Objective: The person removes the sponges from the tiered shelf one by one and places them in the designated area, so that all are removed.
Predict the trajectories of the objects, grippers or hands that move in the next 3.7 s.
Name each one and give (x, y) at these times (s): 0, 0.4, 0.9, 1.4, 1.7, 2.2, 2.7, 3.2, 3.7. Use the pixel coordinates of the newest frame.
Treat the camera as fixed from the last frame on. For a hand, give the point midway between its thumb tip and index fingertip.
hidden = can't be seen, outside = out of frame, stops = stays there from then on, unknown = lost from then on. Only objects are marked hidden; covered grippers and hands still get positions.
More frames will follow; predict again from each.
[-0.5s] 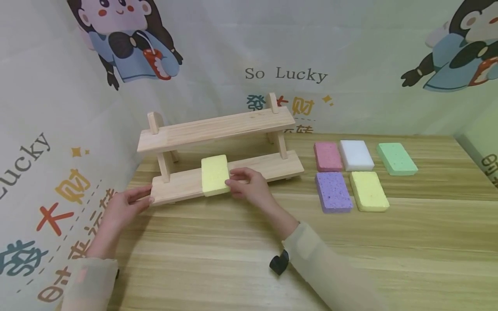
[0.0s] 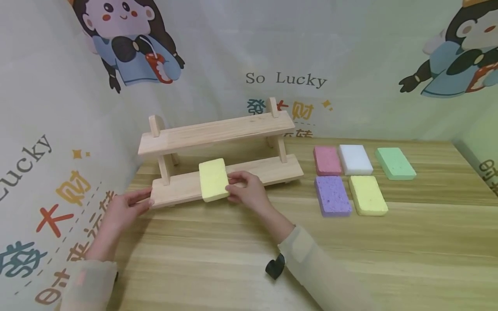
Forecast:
yellow sponge: (213, 180) (218, 181) (232, 178) (250, 174) (261, 172) (274, 170) (293, 168) (321, 168) (359, 173)
right hand: (222, 180) (228, 181) (242, 179) (259, 175) (269, 175) (282, 174) (300, 172) (325, 174) (361, 179)

